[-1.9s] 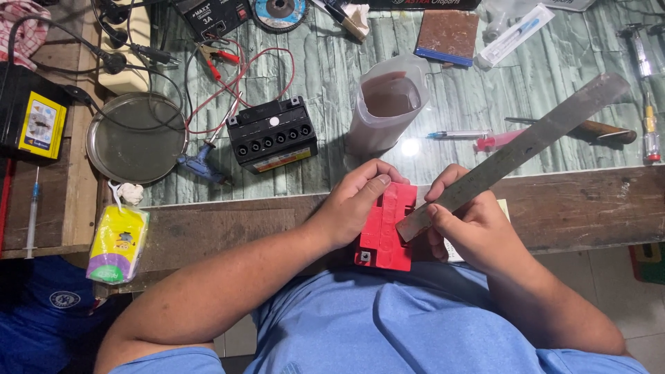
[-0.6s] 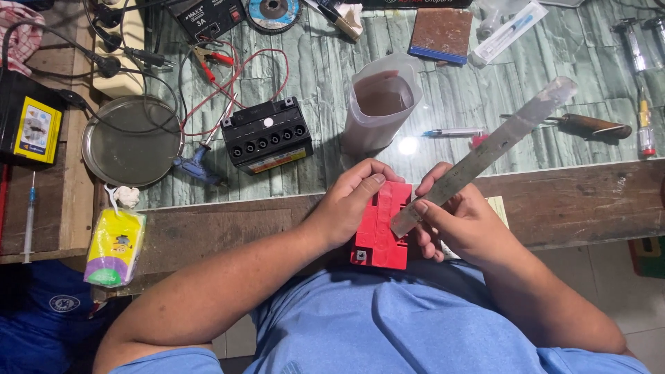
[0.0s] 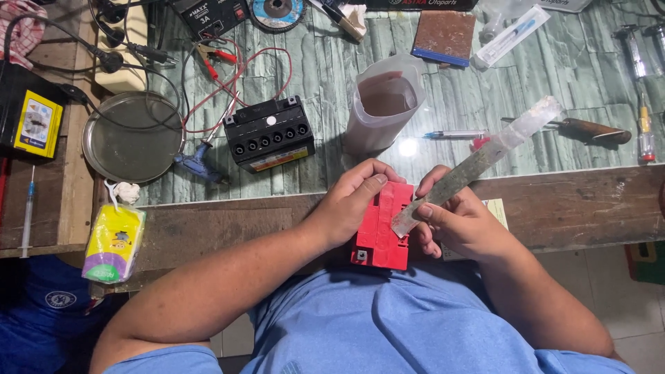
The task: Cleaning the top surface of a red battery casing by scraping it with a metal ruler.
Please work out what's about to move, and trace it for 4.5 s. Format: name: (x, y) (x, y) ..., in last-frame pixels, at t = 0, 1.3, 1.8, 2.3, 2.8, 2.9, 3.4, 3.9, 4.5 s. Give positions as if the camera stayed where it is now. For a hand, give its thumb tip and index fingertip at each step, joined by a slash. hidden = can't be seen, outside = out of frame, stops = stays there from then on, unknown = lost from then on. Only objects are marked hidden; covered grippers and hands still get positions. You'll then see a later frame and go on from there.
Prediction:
long metal ruler: (478, 163) (510, 164) (492, 144) (469, 131) (488, 160) (488, 160) (494, 149) (472, 136) (449, 114)
right hand: (422, 209)/(417, 191) (431, 229)/(432, 212) (412, 227)/(410, 214) (406, 220)/(405, 210) (421, 230)/(416, 211) (421, 230)/(416, 213) (417, 228)/(414, 210) (407, 227)/(409, 215) (386, 228)/(388, 210)

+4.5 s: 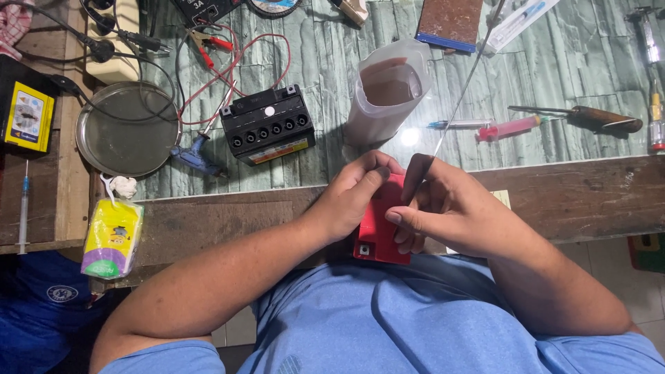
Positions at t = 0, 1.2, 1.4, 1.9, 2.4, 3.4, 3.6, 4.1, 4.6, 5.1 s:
red battery casing: (381, 219) (386, 217) (384, 219) (384, 226) (400, 224) stops
long metal ruler: (457, 104) (523, 150) (523, 146) (549, 134) (542, 155) (543, 247) (535, 268) (538, 278) (539, 245) (544, 238)
left hand: (387, 168)/(404, 170) (395, 184)/(401, 171) (389, 248)/(407, 163) (378, 263)/(379, 191) (412, 263)/(399, 188) (409, 234)/(420, 193) (398, 265)/(416, 198) (401, 257)/(414, 194) stops
right hand: (390, 222)/(392, 204) (472, 212)/(455, 223) (502, 195)/(497, 232) (532, 188)/(526, 171) (520, 160)/(498, 155) (460, 235)/(451, 224) (463, 252)/(449, 241) (468, 260)/(445, 242) (460, 238)/(450, 228) (462, 228)/(449, 222)

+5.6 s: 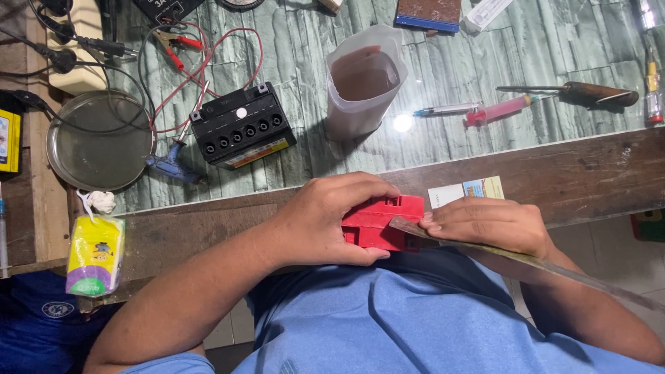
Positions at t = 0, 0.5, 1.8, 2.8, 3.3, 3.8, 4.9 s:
long metal ruler: (528, 261) (530, 204) (491, 176) (484, 188) (480, 204) (407, 211) (389, 205)
left hand: (387, 254)/(399, 193) (385, 254)/(398, 193) (385, 262)/(377, 193) (389, 210)/(397, 201) (391, 213)/(395, 209) (385, 222)/(389, 193) (374, 260)/(392, 191)
right hand: (448, 245)/(427, 235) (446, 205)/(440, 203) (489, 198)/(481, 158) (473, 194)/(490, 163) (471, 202)/(508, 196) (438, 227)/(445, 215) (409, 214)/(417, 204)

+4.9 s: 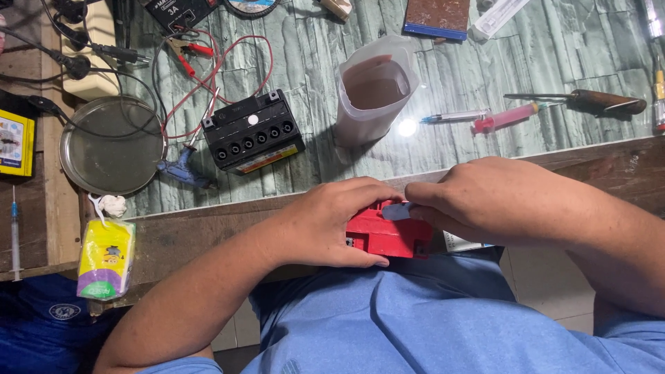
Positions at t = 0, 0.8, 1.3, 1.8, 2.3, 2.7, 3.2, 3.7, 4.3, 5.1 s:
long metal ruler: (398, 211) (420, 215) (469, 229) (534, 247) (534, 234) (421, 225) (529, 203) (415, 227) (520, 188) (507, 167)
right hand: (418, 220)/(426, 209) (440, 224)/(458, 207) (484, 238)/(464, 228) (484, 242)/(447, 224) (483, 241)/(449, 227) (463, 236)/(446, 216) (459, 231)/(445, 220) (454, 225)/(457, 225) (433, 222)/(443, 211) (422, 207)/(434, 197)

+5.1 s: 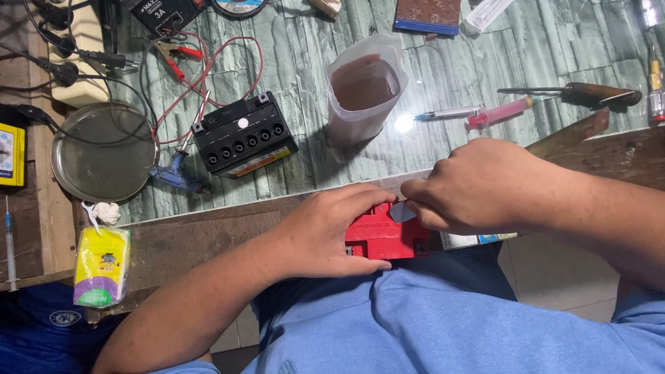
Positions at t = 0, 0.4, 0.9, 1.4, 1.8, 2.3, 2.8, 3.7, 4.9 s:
red battery casing: (387, 231) (387, 236) (388, 236) (378, 228) (375, 224) stops
long metal ruler: (501, 164) (493, 167) (498, 173) (402, 216) (406, 215) (404, 215) (495, 199) (493, 197) (487, 194)
left hand: (388, 268)/(395, 195) (386, 275)/(397, 200) (388, 276)/(396, 205) (369, 260)/(381, 186) (360, 259)/(375, 184) (359, 259)/(375, 188) (361, 259)/(372, 192) (362, 259)/(372, 185) (361, 260)/(370, 197)
right hand: (417, 206)/(429, 196) (415, 212)/(428, 203) (415, 210)/(439, 213) (419, 213)/(431, 213) (418, 211)/(453, 215) (414, 207)/(448, 217) (412, 207)/(443, 212) (417, 206)/(430, 202) (409, 210)/(438, 206)

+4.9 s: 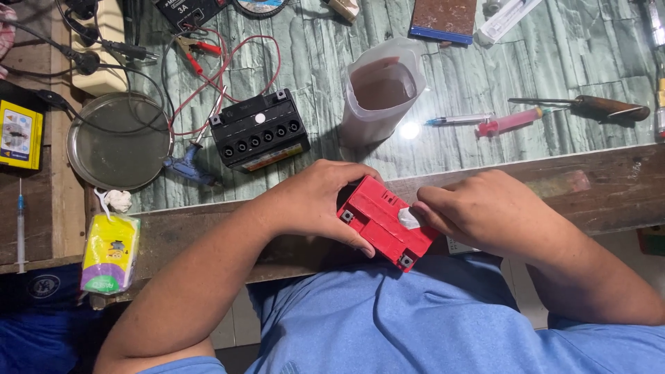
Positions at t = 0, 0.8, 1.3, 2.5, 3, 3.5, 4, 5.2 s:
long metal ruler: (496, 199) (500, 203) (413, 219) (431, 233) (431, 231) (432, 229) (428, 224) (426, 223)
left hand: (370, 259)/(380, 198) (372, 258)/(382, 188) (370, 259)/(375, 200) (386, 277)/(367, 207) stops
right hand: (417, 212)/(446, 210) (423, 207)/(433, 211) (423, 216)/(458, 221) (468, 234)/(468, 238) (474, 243)/(477, 247) (453, 235)/(466, 225) (442, 234)/(468, 227) (436, 227)/(455, 232)

